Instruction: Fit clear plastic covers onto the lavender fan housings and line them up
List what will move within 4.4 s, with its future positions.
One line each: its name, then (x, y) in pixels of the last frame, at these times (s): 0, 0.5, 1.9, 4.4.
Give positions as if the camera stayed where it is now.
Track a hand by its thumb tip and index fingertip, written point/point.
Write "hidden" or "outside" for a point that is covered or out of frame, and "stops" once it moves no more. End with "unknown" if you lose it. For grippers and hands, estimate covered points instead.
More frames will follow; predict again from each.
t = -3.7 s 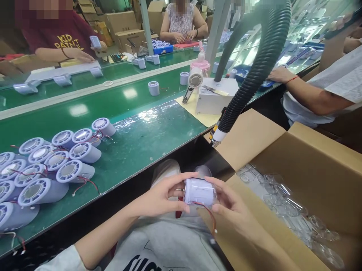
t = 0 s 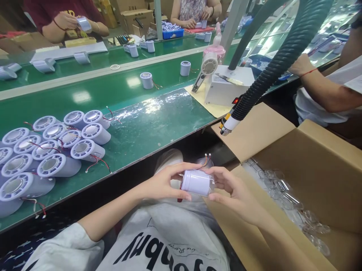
lavender fan housing: (196, 182) (196, 183) (199, 186) (160, 74)
lavender fan housing: (96, 119) (96, 119) (96, 119) (158, 151)
left hand: (193, 202)/(202, 166) (193, 204)/(202, 168) (191, 204)/(200, 167) (163, 134)/(167, 140)
right hand: (207, 192)/(204, 174) (209, 179)/(204, 175) (205, 196)/(200, 175) unknown

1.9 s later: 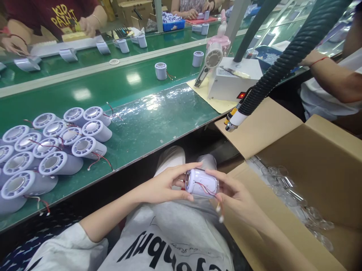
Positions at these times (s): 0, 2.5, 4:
lavender fan housing: (202, 184) (178, 56) (178, 56)
lavender fan housing: (97, 115) (160, 148) (200, 176)
left hand: (196, 202)/(205, 164) (165, 130)/(170, 137) (200, 192)/(203, 162)

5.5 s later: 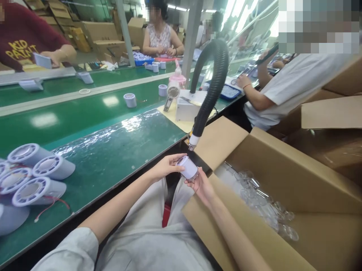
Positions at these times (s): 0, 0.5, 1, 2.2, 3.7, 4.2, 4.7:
lavender fan housing: (188, 167) (181, 166) (178, 198) (179, 202) hidden (132, 99) (132, 99)
clear plastic cover: (194, 175) (191, 171) (188, 199) (185, 203) hidden hidden hidden
left hand: (187, 170)/(188, 155) (181, 172)/(182, 155) (171, 221)/(182, 180) (170, 221)/(177, 187) unknown
right hand: (198, 165)/(189, 168) (193, 163)/(188, 165) (186, 212)/(184, 191) (190, 193)/(173, 204) unknown

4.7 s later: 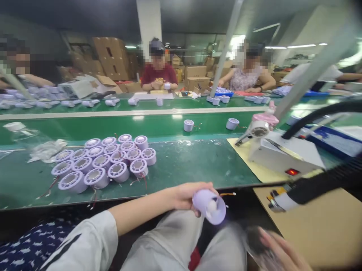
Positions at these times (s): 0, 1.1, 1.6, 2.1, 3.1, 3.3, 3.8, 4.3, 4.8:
lavender fan housing: (209, 205) (233, 246) (238, 259) (239, 260) (256, 211) (254, 209) (255, 210) outside (232, 249)
clear plastic cover: hidden (252, 266) outside outside (263, 228) (260, 226) (261, 225) hidden hidden
left hand: (211, 183)/(216, 199) (233, 267)/(239, 229) outside/(250, 243) outside/(249, 242) (262, 215)/(262, 200) (259, 215)/(258, 198) (259, 218)/(260, 198) outside (246, 243)/(242, 236)

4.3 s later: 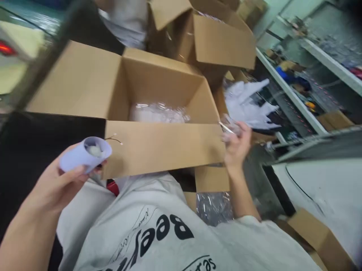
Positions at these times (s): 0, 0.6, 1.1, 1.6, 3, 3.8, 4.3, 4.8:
lavender fan housing: (86, 156) (54, 191) (33, 184) (12, 178) outside outside outside outside
clear plastic cover: (229, 129) (229, 143) hidden hidden hidden hidden hidden hidden
clear plastic cover: hidden hidden (164, 125) (145, 104) (65, 182) (60, 132) (63, 167) (58, 171)
left hand: (91, 165)/(93, 147) (56, 177)/(66, 170) unknown
right hand: (232, 135)/(230, 125) (227, 134)/(224, 135) (159, 120)/(160, 121) (144, 102)/(145, 111) (75, 193)/(46, 183) (55, 145)/(59, 129) (72, 179)/(45, 164) (40, 175)/(56, 165)

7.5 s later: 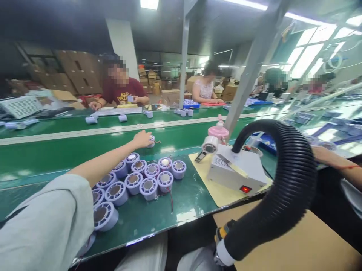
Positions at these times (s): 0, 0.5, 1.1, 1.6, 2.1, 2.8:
lavender fan housing: (150, 140) (150, 150) stops
lavender fan housing: (149, 188) (150, 188) outside outside outside outside
left hand: (164, 140)/(162, 136) (157, 202)/(152, 187) outside outside outside outside/(206, 260)

